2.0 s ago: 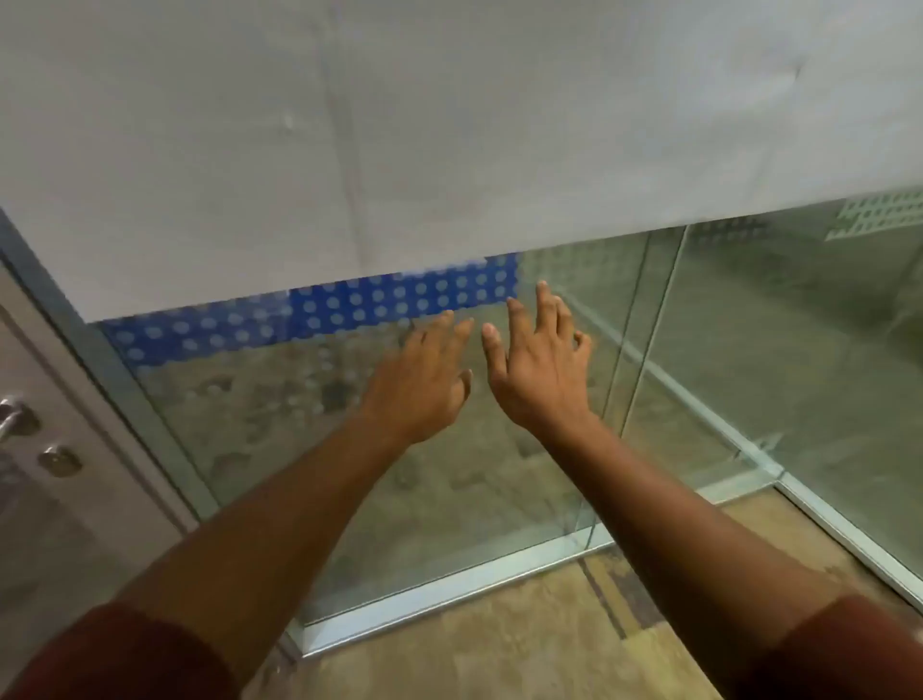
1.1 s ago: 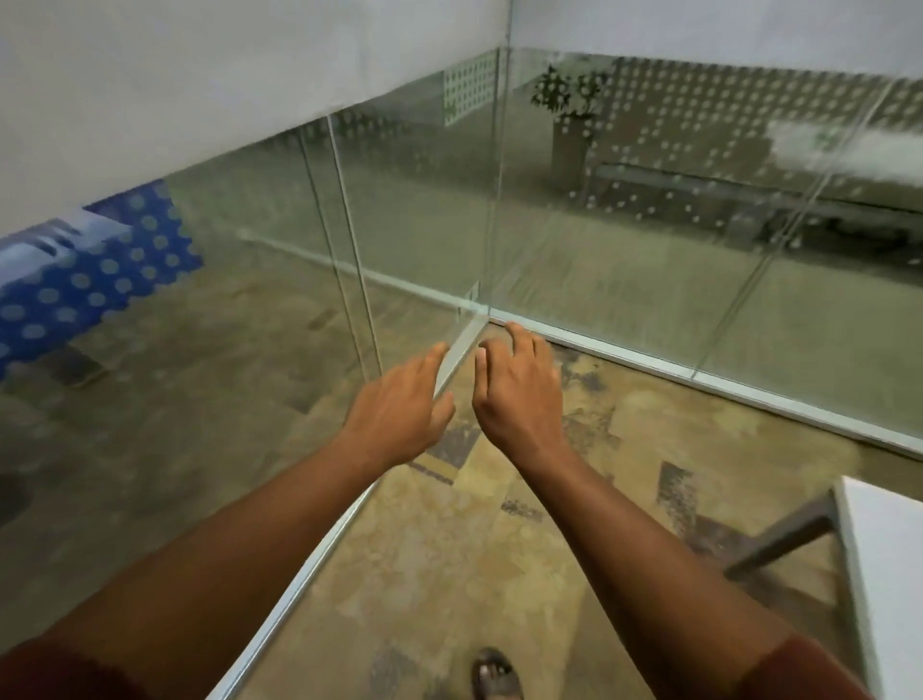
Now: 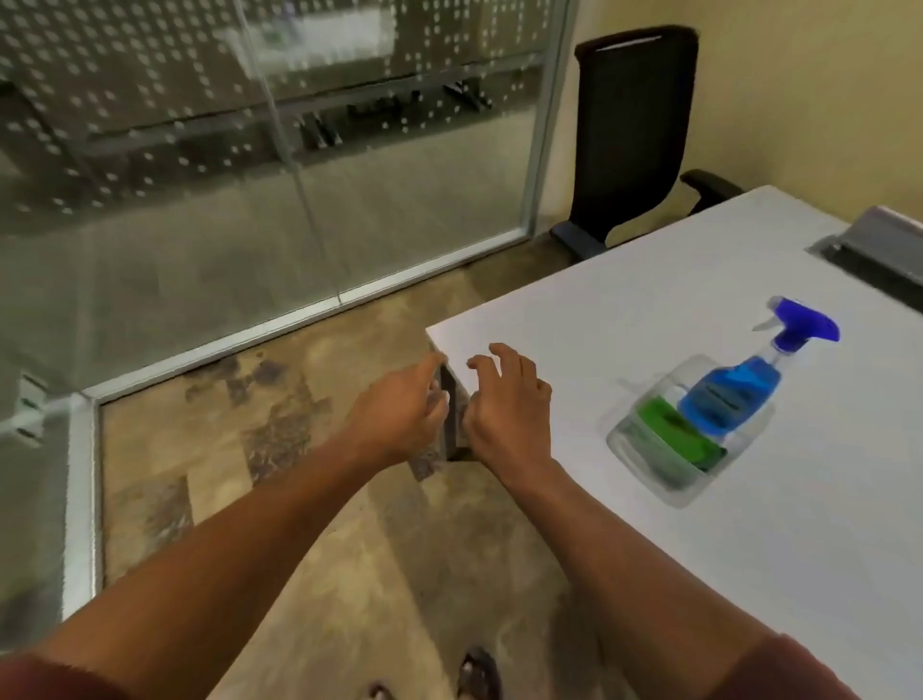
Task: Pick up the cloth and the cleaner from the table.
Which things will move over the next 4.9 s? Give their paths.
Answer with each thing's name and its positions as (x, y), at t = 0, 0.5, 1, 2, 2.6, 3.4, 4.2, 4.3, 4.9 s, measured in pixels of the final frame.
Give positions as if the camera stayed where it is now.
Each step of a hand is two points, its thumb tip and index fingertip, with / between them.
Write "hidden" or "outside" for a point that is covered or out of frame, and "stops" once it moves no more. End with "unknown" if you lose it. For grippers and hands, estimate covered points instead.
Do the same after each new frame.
green cloth with grey edging: (675, 437) (675, 437) (675, 437) (677, 447) (682, 436) (693, 394) (672, 376) (675, 374) (666, 390)
left hand: (448, 388)/(446, 351) (569, 354)/(573, 346) (656, 383)/(660, 385) (666, 423)/(674, 420) (695, 408)/(692, 407) (733, 339)/(707, 384) (675, 354)/(695, 372) (676, 358)/(700, 369) (677, 361)/(686, 376)
right hand: (473, 391)/(474, 365) (607, 382)/(602, 355) (700, 420)/(700, 409) (741, 451)/(739, 443) (750, 447)/(750, 438) (737, 389)/(722, 383) (755, 381)/(729, 399) (724, 377)/(689, 401) (744, 383)/(744, 402)

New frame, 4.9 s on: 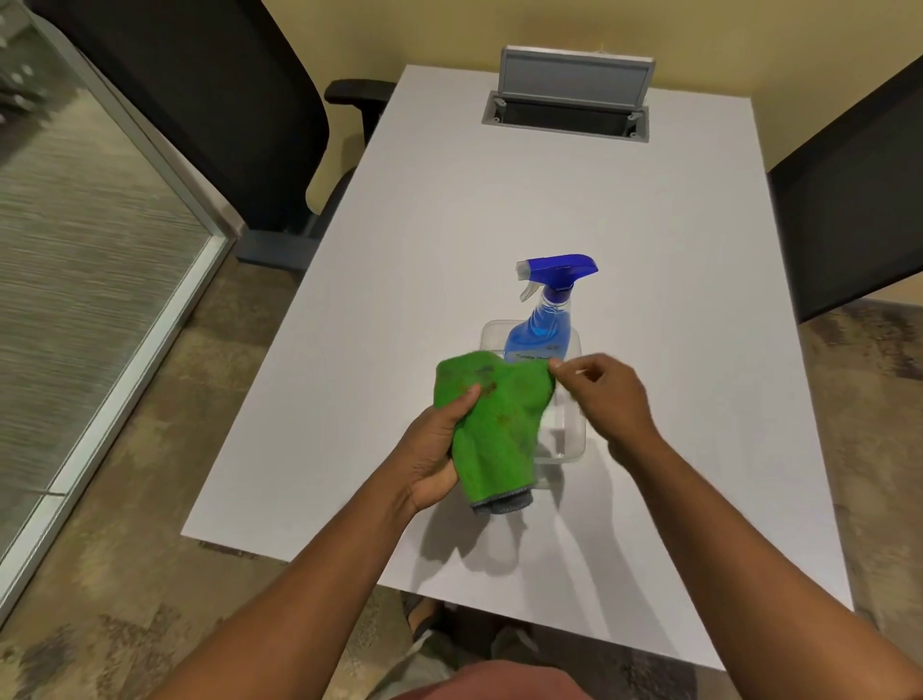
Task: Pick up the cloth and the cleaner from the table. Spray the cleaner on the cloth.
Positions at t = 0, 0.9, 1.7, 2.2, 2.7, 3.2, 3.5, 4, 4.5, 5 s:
green cloth with grey edging: (495, 424) (465, 386) (496, 376) (500, 384) (500, 400) (491, 402) (491, 401) (503, 426) (497, 414) (491, 417)
blue spray cleaner bottle: (545, 320) (580, 328) (631, 476) (620, 516) (629, 519) (615, 575) (633, 589) (619, 534) (603, 578) (625, 548)
left hand: (483, 393)/(499, 390) (439, 356)/(473, 350) (469, 339)/(501, 338) (474, 350)/(508, 349) (483, 376)/(510, 371) (472, 377)/(502, 371) (471, 376)/(500, 368) (487, 407)/(517, 397) (479, 389)/(511, 383) (471, 391)/(501, 384)
right hand: (552, 362)/(562, 374) (563, 273)/(576, 266) (593, 430)/(570, 397) (563, 442)/(563, 443) (586, 426)/(592, 443) (549, 488)/(554, 489) (563, 506)/(570, 511) (562, 438)/(576, 456) (540, 479)/(548, 483) (572, 438)/(582, 462)

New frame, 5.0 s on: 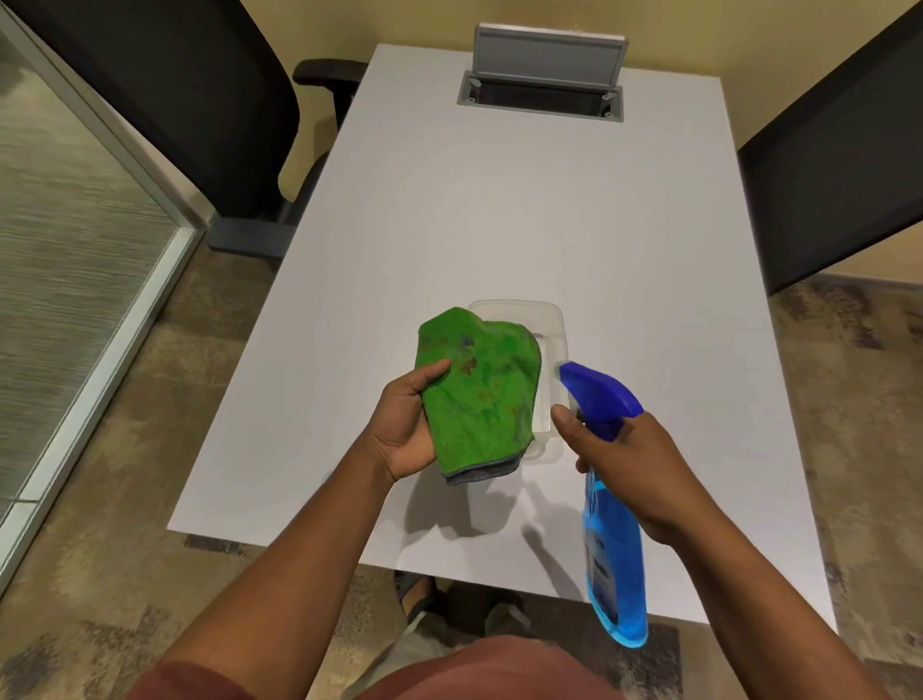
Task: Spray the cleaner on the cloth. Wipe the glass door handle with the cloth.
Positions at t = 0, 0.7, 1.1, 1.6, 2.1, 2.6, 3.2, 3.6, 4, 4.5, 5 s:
green cloth with grey edging: (479, 393) (459, 375) (452, 393) (447, 407) (455, 416) (465, 405) (470, 395) (449, 409) (400, 440) (357, 519) outside
blue spray cleaner bottle: (613, 508) (606, 401) (550, 300) (521, 306) (521, 303) (527, 306) stops
left hand: (459, 367)/(487, 361) (434, 349)/(463, 342) (430, 367)/(461, 359) (421, 383)/(452, 373) (430, 391)/(462, 384) (439, 381)/(470, 372) (443, 370)/(477, 361) (418, 378)/(460, 373) (346, 401)/(388, 397) (284, 523)/(304, 494) outside
right hand: (560, 406)/(570, 430) (596, 309)/(595, 313) (516, 269)/(531, 261) (496, 294)/(492, 265) (510, 286)/(503, 254) (521, 298)/(530, 274) (563, 296)/(564, 297) (494, 351)/(460, 362) (428, 390)/(406, 389) (348, 457)/(322, 482) (248, 675)/(225, 682)

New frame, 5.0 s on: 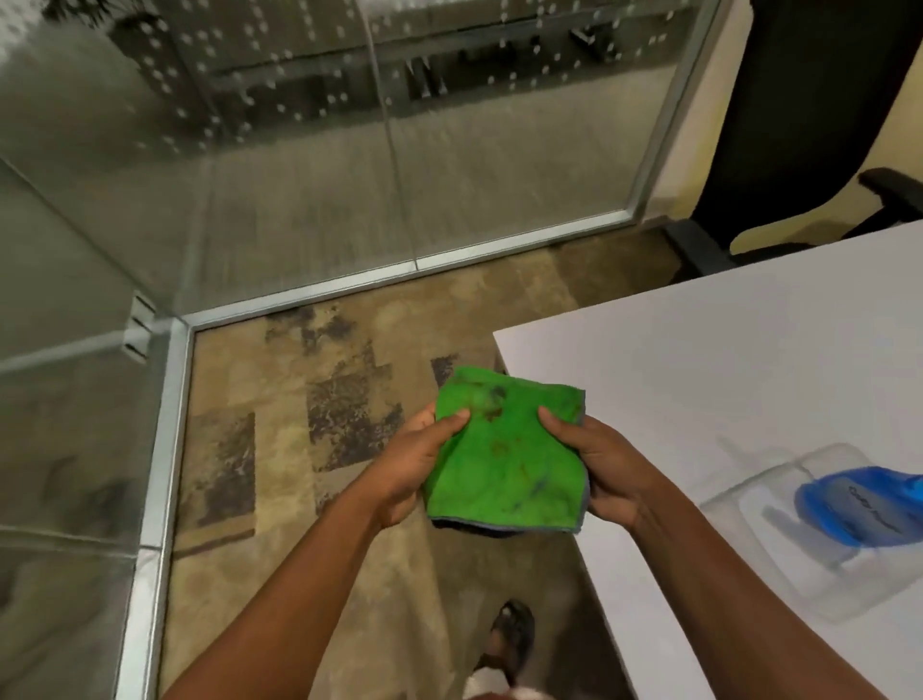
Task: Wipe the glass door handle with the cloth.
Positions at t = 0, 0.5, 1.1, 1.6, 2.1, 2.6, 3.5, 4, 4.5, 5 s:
green cloth with grey edging: (508, 452) (344, 587) outside outside hidden hidden hidden hidden hidden hidden
left hand: (468, 414)/(482, 399) (285, 568)/(287, 532) outside unknown
right hand: (536, 413)/(508, 406) (364, 544)/(338, 535) outside outside unknown

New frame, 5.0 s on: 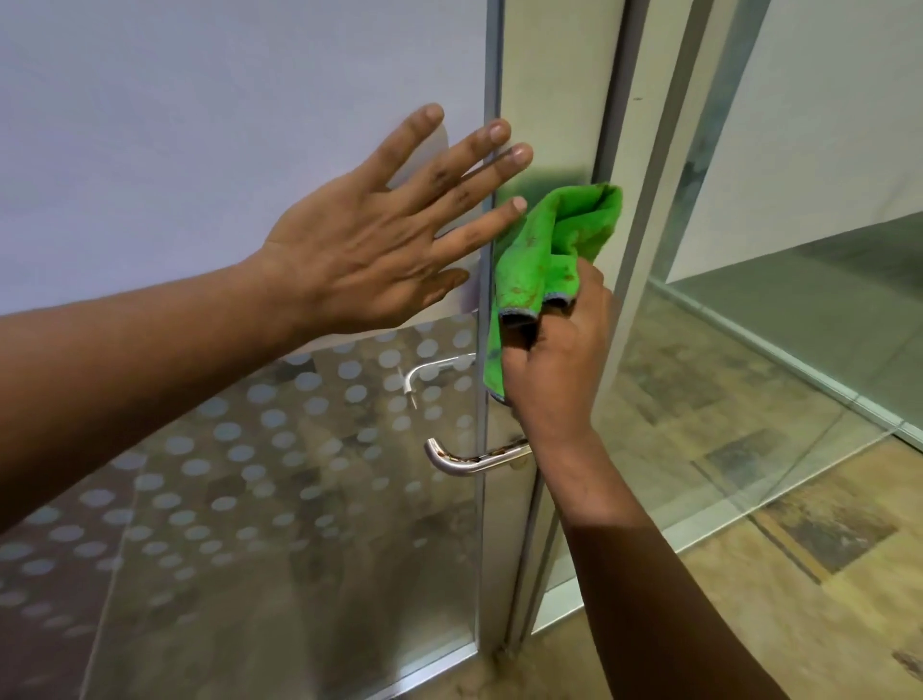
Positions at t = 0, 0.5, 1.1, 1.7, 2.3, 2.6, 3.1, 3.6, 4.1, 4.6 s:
green cloth with grey edging: (548, 267) (534, 349) (531, 355) (499, 387) (487, 393) (528, 364) (524, 339) (536, 311) (554, 286) (530, 328)
left hand: (473, 266)/(528, 177) (475, 265)/(527, 174) (477, 272)/(530, 185) (475, 270)/(531, 187) (472, 268)/(528, 186) (475, 268)/(528, 186) (475, 274)/(532, 190) (474, 270)/(531, 195) (478, 270)/(540, 198) (475, 272)/(539, 198)
right hand: (512, 294)/(532, 266) (521, 360)/(520, 341) (549, 335)/(544, 342) (515, 358)/(511, 384) (496, 360)/(496, 347) (544, 354)/(539, 341) (549, 322)/(539, 327) (568, 295)/(562, 276) (571, 268)/(564, 249) (544, 337)/(528, 322)

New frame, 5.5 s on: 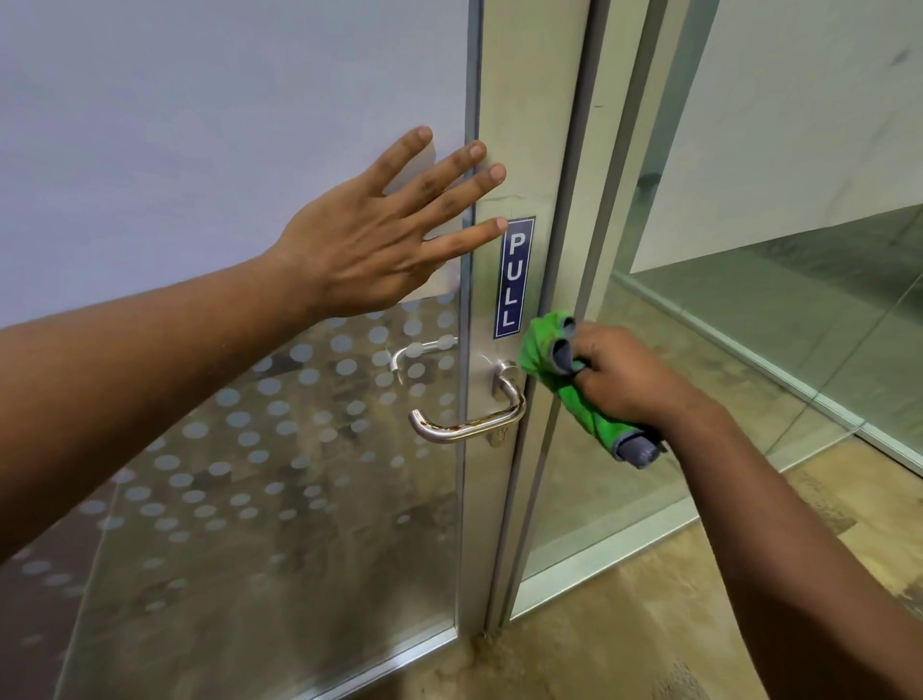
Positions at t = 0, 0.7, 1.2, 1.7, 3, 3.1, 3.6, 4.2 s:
green cloth with grey edging: (574, 387) (545, 405) (534, 436) (487, 459) (552, 397) (557, 397) (542, 415) (448, 452)
left hand: (448, 257)/(509, 203) (446, 273)/(507, 224) (463, 295)/(509, 221) (459, 299)/(508, 229) (461, 294)/(510, 220) (461, 296)/(510, 223) (463, 297)/(508, 220) (463, 304)/(511, 226)
right hand: (581, 374)/(554, 376) (554, 394)/(540, 396) (547, 419)/(533, 416) (495, 440)/(486, 423) (562, 376)/(552, 379) (564, 376)/(544, 375) (551, 393)/(534, 395) (456, 418)/(445, 423)

